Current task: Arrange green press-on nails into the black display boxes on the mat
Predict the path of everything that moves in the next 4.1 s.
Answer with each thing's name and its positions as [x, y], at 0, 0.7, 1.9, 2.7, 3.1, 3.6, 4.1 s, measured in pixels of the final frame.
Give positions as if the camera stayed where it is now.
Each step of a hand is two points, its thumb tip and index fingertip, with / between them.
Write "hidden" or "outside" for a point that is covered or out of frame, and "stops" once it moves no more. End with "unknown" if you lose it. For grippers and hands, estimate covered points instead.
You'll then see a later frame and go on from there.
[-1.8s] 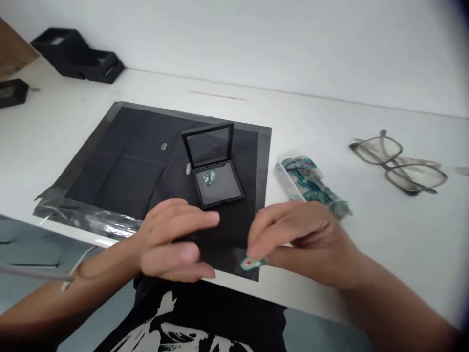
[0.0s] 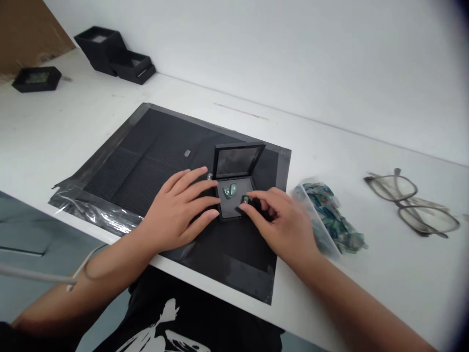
green press-on nail with red dot: [245, 199] [239, 197] [237, 187] [240, 188] stops
clear plastic container of press-on nails: [329, 217] [329, 217] [329, 217] [318, 219] [310, 231] [304, 228] [305, 229]
left hand: [213, 213]/[221, 201] [223, 232]/[233, 208] [223, 235]/[229, 196] [289, 257]/[311, 232] [298, 269]/[278, 244] [289, 258]/[288, 250] [295, 258]/[306, 256]
right hand: [243, 205]/[245, 200] [246, 200]/[240, 194] [246, 201]/[241, 189] [348, 268]/[335, 260] [365, 251]/[367, 256] [331, 245]/[322, 247] [320, 242]/[315, 233]

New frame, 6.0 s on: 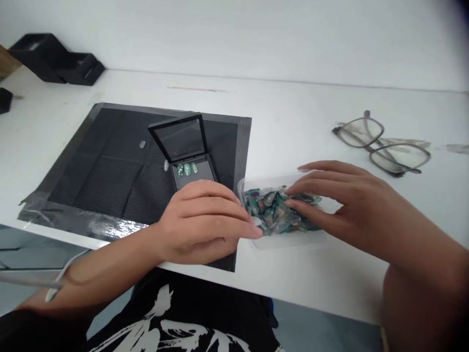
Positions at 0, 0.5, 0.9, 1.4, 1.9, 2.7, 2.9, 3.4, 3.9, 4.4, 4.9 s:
clear plastic container of press-on nails: [281, 211] [278, 217] [278, 220] [280, 218] [278, 224] [282, 229] stops
left hand: [246, 229]/[257, 232] [255, 253]/[248, 224] [259, 253]/[249, 215] [255, 247]/[245, 222] [248, 251]/[248, 231] [250, 251]/[247, 220] [250, 255]/[247, 221] [250, 255]/[246, 222] [251, 253]/[248, 222] [251, 253]/[250, 221] [251, 253]/[247, 223]
right hand: [293, 201]/[287, 198] [285, 204]/[278, 198] [260, 222]/[249, 216] [280, 205]/[282, 211] [264, 237]/[255, 240] [262, 238]/[256, 251] [261, 241]/[252, 252] [259, 243]/[255, 247] [261, 241]/[260, 250] [275, 233]/[284, 235] [285, 219]/[284, 223]

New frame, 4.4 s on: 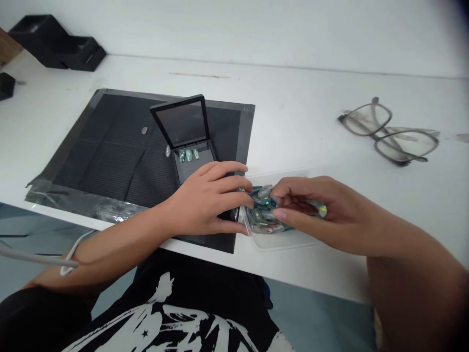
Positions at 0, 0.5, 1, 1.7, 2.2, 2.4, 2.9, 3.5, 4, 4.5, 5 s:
small pale press-on nail: hidden hidden hidden hidden [281, 200] [291, 206] hidden hidden hidden hidden hidden
green press-on nail: hidden hidden hidden hidden hidden hidden hidden hidden [263, 218] [265, 208] [265, 211]
left hand: [250, 234]/[249, 205] [250, 234]/[246, 207] [250, 236]/[247, 209] [250, 233]/[247, 208] [250, 265]/[270, 201] [266, 249]/[270, 201] [259, 247]/[249, 221] [257, 241]/[254, 216] [263, 228]/[258, 215] [260, 216]/[253, 210] [264, 217]/[263, 213]
right hand: [274, 215]/[282, 217] [284, 204]/[283, 208] [262, 218]/[255, 224] [260, 222]/[256, 226] [281, 211]/[286, 211] [295, 205]/[296, 217] [264, 224]/[261, 229] [267, 226]/[265, 231] [270, 226]/[274, 230] [275, 213]/[278, 215] [269, 215]/[261, 205]

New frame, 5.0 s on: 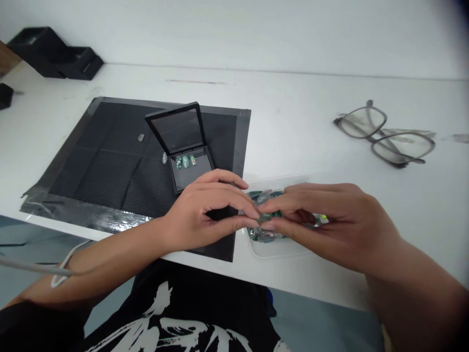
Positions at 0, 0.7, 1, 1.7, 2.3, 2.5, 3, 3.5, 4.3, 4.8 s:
clear plastic container of press-on nails: [282, 216] [287, 214] [281, 208] [278, 218] [278, 221] [276, 220] [276, 220] [276, 221] [286, 209] [293, 207]
green press-on nail: [263, 219] [320, 203] [293, 215] hidden hidden hidden hidden hidden hidden hidden
silver glitter press-on nail: hidden hidden hidden hidden hidden hidden hidden hidden [228, 215] [239, 206]
left hand: [261, 225]/[260, 222] [261, 224]/[264, 205] [271, 247]/[265, 218] [259, 241]/[238, 229] [258, 241]/[252, 231] [259, 239]/[244, 233] [256, 270]/[241, 245] [246, 278]/[247, 269] [231, 202]/[244, 179] [244, 198]/[250, 184]
right hand: [267, 223]/[258, 213] [314, 202]/[315, 205] [283, 231]/[302, 231] [290, 194]/[292, 191] [273, 214]/[262, 216] [280, 214]/[273, 212] [277, 213]/[275, 207] [285, 212]/[267, 213] [290, 198]/[285, 201] [308, 184]/[298, 187]

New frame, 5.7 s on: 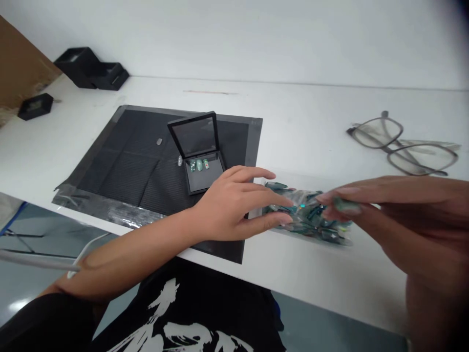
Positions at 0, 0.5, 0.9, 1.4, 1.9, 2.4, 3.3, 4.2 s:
clear plastic container of press-on nails: [306, 214] [306, 214] [306, 214] [305, 194] [317, 175] stops
grey-green press-on nail: [347, 207] [297, 209] [279, 221] [253, 239] [224, 213] [199, 192] [208, 186] [209, 186]
left hand: [289, 219]/[288, 205] [292, 220]/[291, 207] [281, 228]/[292, 229] [253, 254]/[257, 246] unknown

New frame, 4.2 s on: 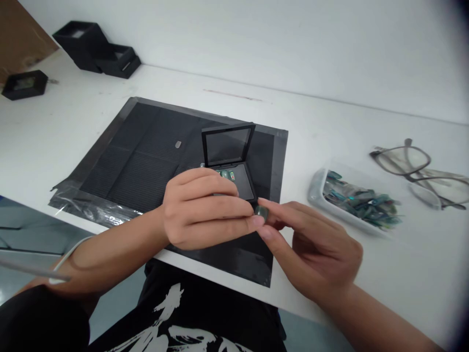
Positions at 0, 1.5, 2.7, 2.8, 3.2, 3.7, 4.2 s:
grey-green press-on nail: [262, 212] [262, 216] [259, 242] [258, 238] [255, 221] [261, 236] [262, 243]
left hand: [252, 221]/[256, 220] [255, 225]/[259, 223] [283, 271]/[265, 233] [280, 265]/[263, 230] [271, 246]/[257, 212] [269, 258]/[267, 222] [273, 270]/[265, 230]
right hand: [261, 223]/[255, 202] [262, 221]/[254, 208] [256, 239]/[243, 233] [257, 234]/[246, 223] [261, 233]/[254, 219] [266, 231]/[260, 234] [265, 238]/[260, 248]

